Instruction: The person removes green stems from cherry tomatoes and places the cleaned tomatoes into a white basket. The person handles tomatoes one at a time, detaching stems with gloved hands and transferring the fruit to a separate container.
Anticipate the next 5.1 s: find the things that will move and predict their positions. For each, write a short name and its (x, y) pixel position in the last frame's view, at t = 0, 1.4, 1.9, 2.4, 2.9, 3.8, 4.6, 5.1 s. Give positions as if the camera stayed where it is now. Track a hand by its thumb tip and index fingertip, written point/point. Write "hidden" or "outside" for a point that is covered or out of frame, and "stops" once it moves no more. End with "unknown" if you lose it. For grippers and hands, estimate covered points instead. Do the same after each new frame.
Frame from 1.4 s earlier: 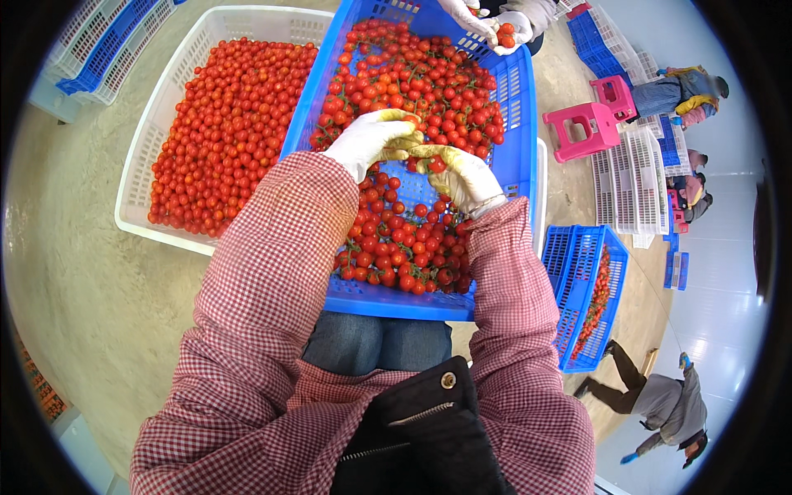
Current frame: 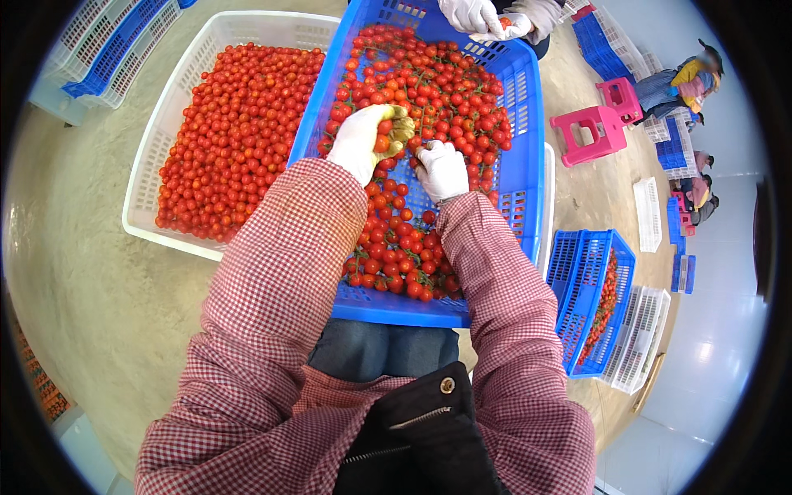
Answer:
cherry tomato cluster on green stem: (418, 148) (453, 132) (448, 134) (441, 137) (559, 191) hidden hidden hidden
left hand: (386, 108)/(399, 111) (424, 123)/(431, 130) (431, 134)/(438, 142) (430, 138)/(426, 141) (243, 76)/(283, 65) (400, 105)/(406, 115) (371, 84)/(390, 87) (380, 96)/(395, 99)
right hand: (425, 167)/(425, 153) (462, 141)/(458, 122) (457, 141)/(461, 124) (452, 138)/(452, 126) (572, 176)/(585, 165) (460, 141)/(435, 136) (576, 170)/(592, 156) (405, 212)/(402, 188)

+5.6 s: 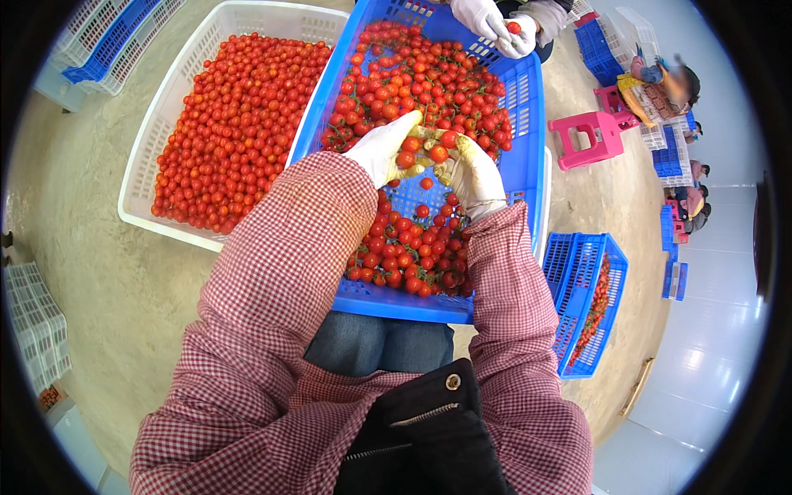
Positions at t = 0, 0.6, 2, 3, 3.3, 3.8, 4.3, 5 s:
cherry tomato cluster on green stem: (436, 146) (442, 130) hidden hidden hidden hidden hidden hidden
cherry tomato cluster on green stem: hidden hidden hidden hidden hidden hidden (396, 166) (453, 153)
left hand: (414, 113)/(430, 132) (429, 104)/(439, 121) (432, 104)/(428, 107) (434, 118)/(430, 125) (396, 85)/(409, 99) (394, 85)/(407, 100) (396, 85)/(408, 100) (437, 148)/(432, 148)
right hand: (461, 139)/(441, 129) (452, 149)/(452, 122) (386, 183)/(378, 167) (393, 259)/(375, 232) (462, 191)/(448, 164) (442, 239)/(417, 215) (416, 177)/(403, 165) (459, 148)/(460, 139)

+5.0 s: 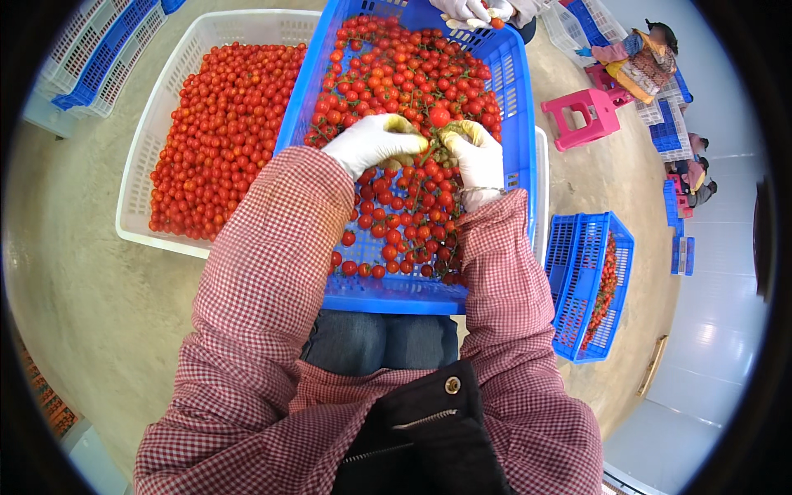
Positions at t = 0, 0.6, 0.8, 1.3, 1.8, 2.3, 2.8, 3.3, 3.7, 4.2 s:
cherry tomato cluster on green stem: (438, 139) (437, 131) (433, 130) (571, 127) hidden hidden hidden hidden hidden hidden
cherry tomato cluster on green stem: hidden hidden hidden hidden (409, 173) (420, 139) (440, 131) (540, 128) hidden hidden
left hand: (420, 135)/(416, 136) (423, 133)/(422, 124) (419, 121)/(425, 115) (367, 79)/(380, 85) (373, 85)/(386, 90) (417, 114)/(418, 112) (423, 129)/(423, 131) (356, 64)/(382, 60) (267, 51)/(313, 42) (360, 71)/(378, 80)
right hand: (444, 133)/(445, 124) (443, 137)/(446, 126) (438, 140)/(439, 129) (564, 137)/(573, 127) (422, 177)/(409, 166) (432, 139)/(427, 127) (448, 132)/(446, 118) (535, 133)/(541, 123) (442, 175)/(432, 154) (386, 175)/(379, 157)

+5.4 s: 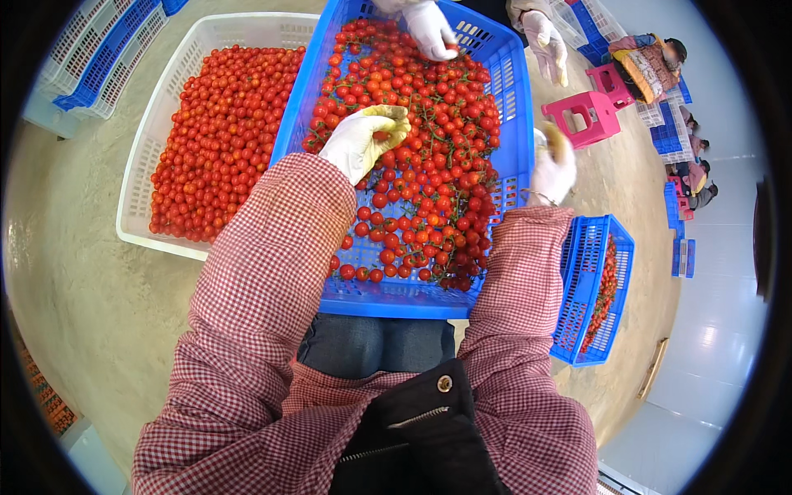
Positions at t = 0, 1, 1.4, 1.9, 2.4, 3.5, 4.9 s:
cherry tomato cluster on green stem: hidden (448, 137) (447, 130) (435, 136) (419, 163) hidden hidden
left hand: (389, 112)/(403, 113) (425, 131)/(432, 147) (435, 162)/(438, 165) (431, 145)/(426, 134) (413, 115)/(417, 116) (211, 90)/(247, 67) (398, 122)/(407, 115)
right hand: (543, 148)/(551, 127) (463, 144)/(447, 124) (458, 140)/(447, 118) (438, 144)/(440, 129) (431, 163)/(422, 147) (564, 170)/(567, 153) (553, 159)/(557, 138)

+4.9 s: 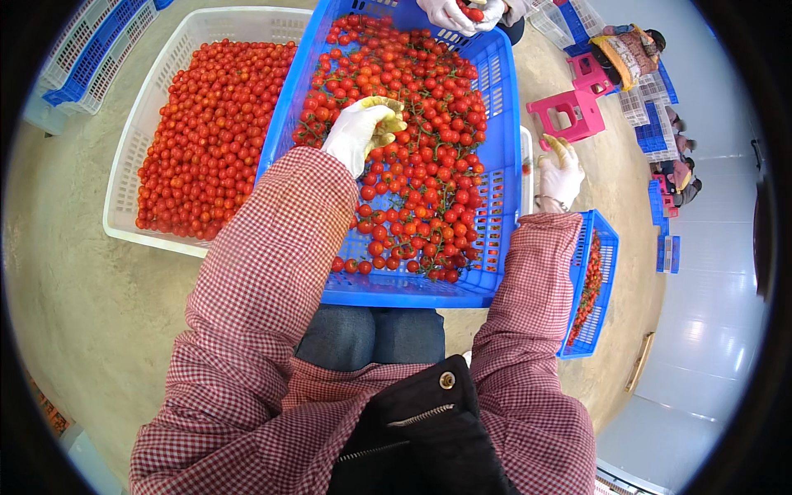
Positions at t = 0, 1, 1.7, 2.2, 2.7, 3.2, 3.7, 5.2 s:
cherry tomato cluster on green stem: hidden hidden hidden hidden (456, 170) (439, 158) (437, 150) (411, 144)
left hand: (389, 115)/(398, 109) (392, 117)/(402, 121) (393, 116)/(401, 121) (395, 115)/(405, 119) (382, 103)/(393, 106) (385, 107)/(395, 111) (426, 140)/(429, 140) (401, 135)/(395, 134)
right hand: (540, 153)/(544, 133) (465, 155)/(460, 138) (463, 183)/(471, 159) (447, 189)/(457, 178) (456, 171)/(455, 161) (443, 168)/(436, 153) (443, 159)/(430, 129) (421, 155)/(425, 132)

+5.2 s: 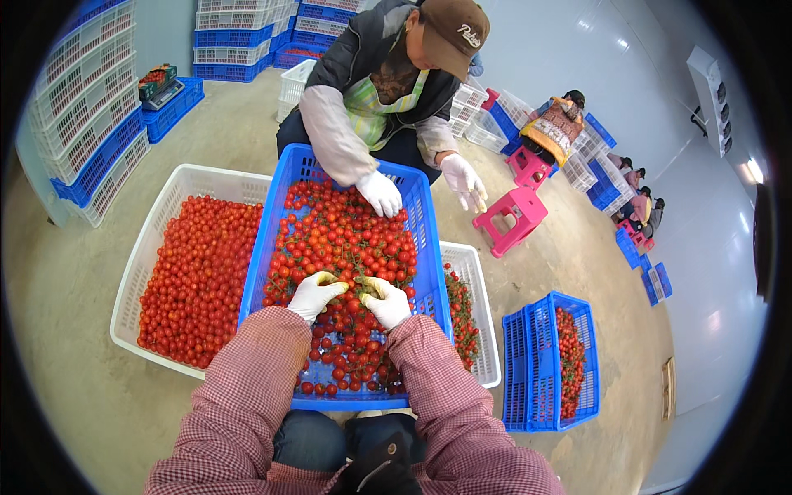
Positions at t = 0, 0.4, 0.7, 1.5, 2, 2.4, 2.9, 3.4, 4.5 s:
cherry tomato cluster on green stem: (353, 288) (474, 257) hidden hidden hidden hidden hidden hidden hidden
leafy cherry tomato vine: hidden hidden hidden (361, 264) (370, 280) (353, 292) (374, 279) (481, 236) hidden
left hand: (343, 282)/(340, 282) (261, 230)/(279, 228) (200, 240)/(225, 227) (301, 246)/(312, 248) (333, 264)/(343, 263) (342, 276)/(353, 265) (349, 290)/(362, 279) (317, 254)/(325, 255) (315, 258)/(327, 260)
right hand: (361, 296)/(364, 276) (463, 264)/(475, 248) (477, 283)/(488, 261) (358, 275)/(362, 264) (388, 277)/(380, 263) (373, 282)/(360, 269) (395, 269)/(391, 253) (469, 251)/(478, 240) (371, 266)/(381, 254)

